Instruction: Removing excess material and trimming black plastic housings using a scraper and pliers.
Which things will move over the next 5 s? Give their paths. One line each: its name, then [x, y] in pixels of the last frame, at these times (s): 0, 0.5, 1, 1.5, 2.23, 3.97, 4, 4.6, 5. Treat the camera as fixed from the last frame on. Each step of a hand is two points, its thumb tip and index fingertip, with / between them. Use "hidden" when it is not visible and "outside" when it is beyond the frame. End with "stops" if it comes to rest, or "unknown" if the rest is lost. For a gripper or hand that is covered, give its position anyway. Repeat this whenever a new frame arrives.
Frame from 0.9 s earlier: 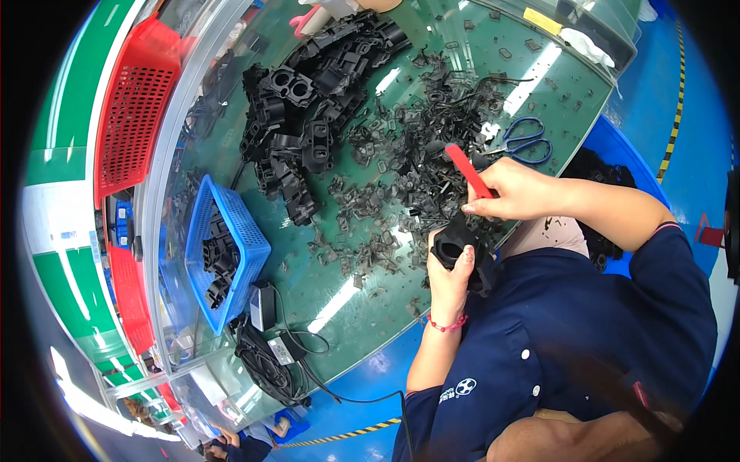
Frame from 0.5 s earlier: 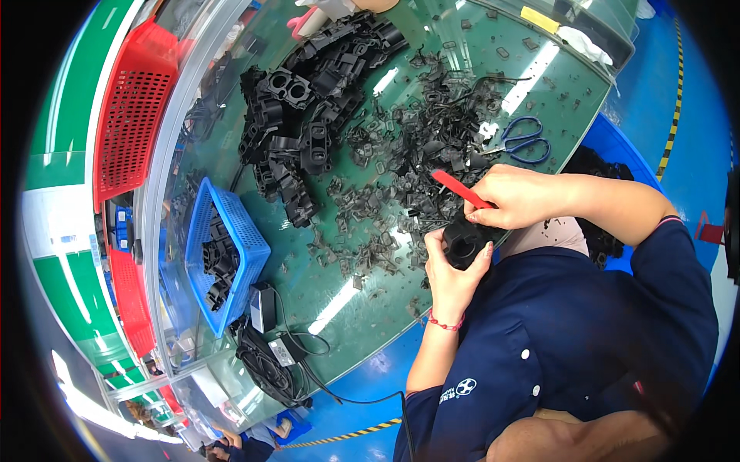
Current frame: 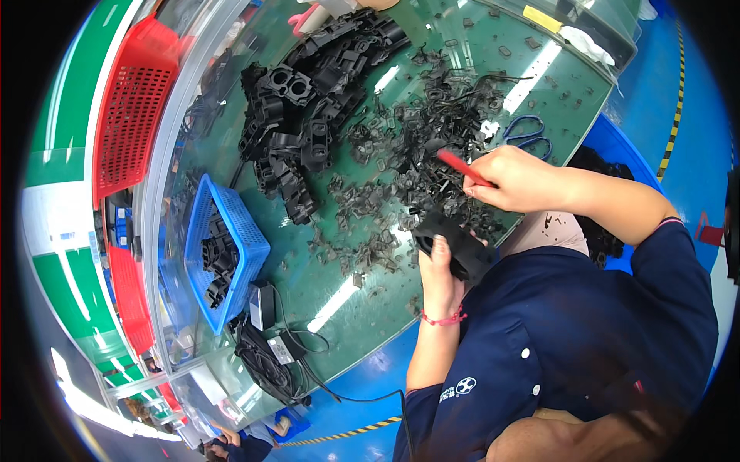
black plastic two-hole housing: [456, 246] [453, 242] [459, 244] [456, 244] [446, 241] [431, 243] [430, 243] [432, 235] [427, 234]
red-handled scraper: [467, 170] [467, 191] [473, 207] [462, 204] [461, 201] [465, 191] [464, 181] [501, 177] [501, 194]
left hand: [440, 235]/[450, 224] [441, 243]/[445, 216] [450, 246]/[444, 215] [442, 242]/[443, 220] [461, 244]/[434, 228] [408, 244]/[414, 225] [401, 243]/[413, 224] [439, 250]/[417, 209] [400, 242]/[423, 209]
right hand: [473, 192]/[474, 187] [474, 221]/[471, 219] [475, 229]/[472, 225] [473, 207]/[473, 200] [475, 227]/[476, 223] [475, 206]/[475, 198] [475, 203]/[474, 193] [479, 215]/[470, 216] [481, 231]/[471, 225]

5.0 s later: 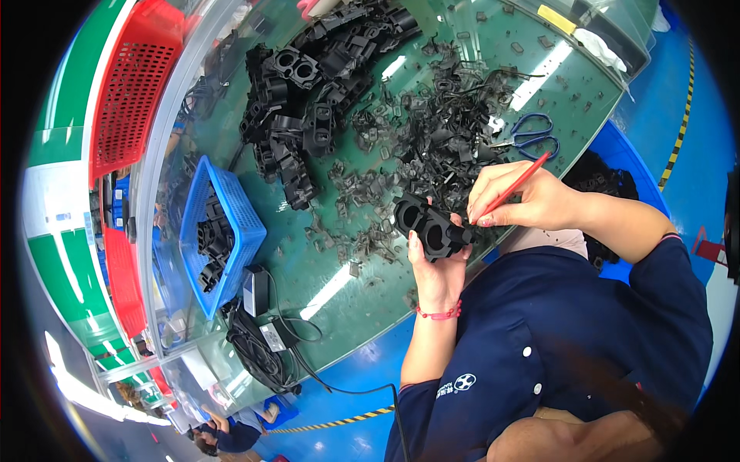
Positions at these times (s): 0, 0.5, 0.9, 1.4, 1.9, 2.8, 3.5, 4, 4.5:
black plastic two-hole housing: [429, 226] [429, 227] [431, 225] [419, 229] [416, 242] [434, 239] [445, 254] [448, 250] [453, 243]
red-handled scraper: [509, 189] [503, 205] [515, 255] [501, 156] [482, 193] [510, 157] [513, 164] [514, 214] [529, 148]
left hand: [400, 233]/[426, 200] [402, 234]/[432, 208] [403, 227]/[439, 203] [398, 239]/[411, 202] [429, 253]/[381, 210] [405, 248]/[445, 214] [410, 250]/[460, 225] [414, 249]/[465, 229] [420, 241]/[462, 212]
right hand: [486, 226]/[476, 219] [485, 242]/[475, 238] [489, 245]/[478, 240] [478, 191]/[473, 192] [472, 229]/[467, 234] [482, 186]/[468, 180] [485, 207]/[479, 205] [486, 222]/[480, 215] [492, 161]/[482, 156]

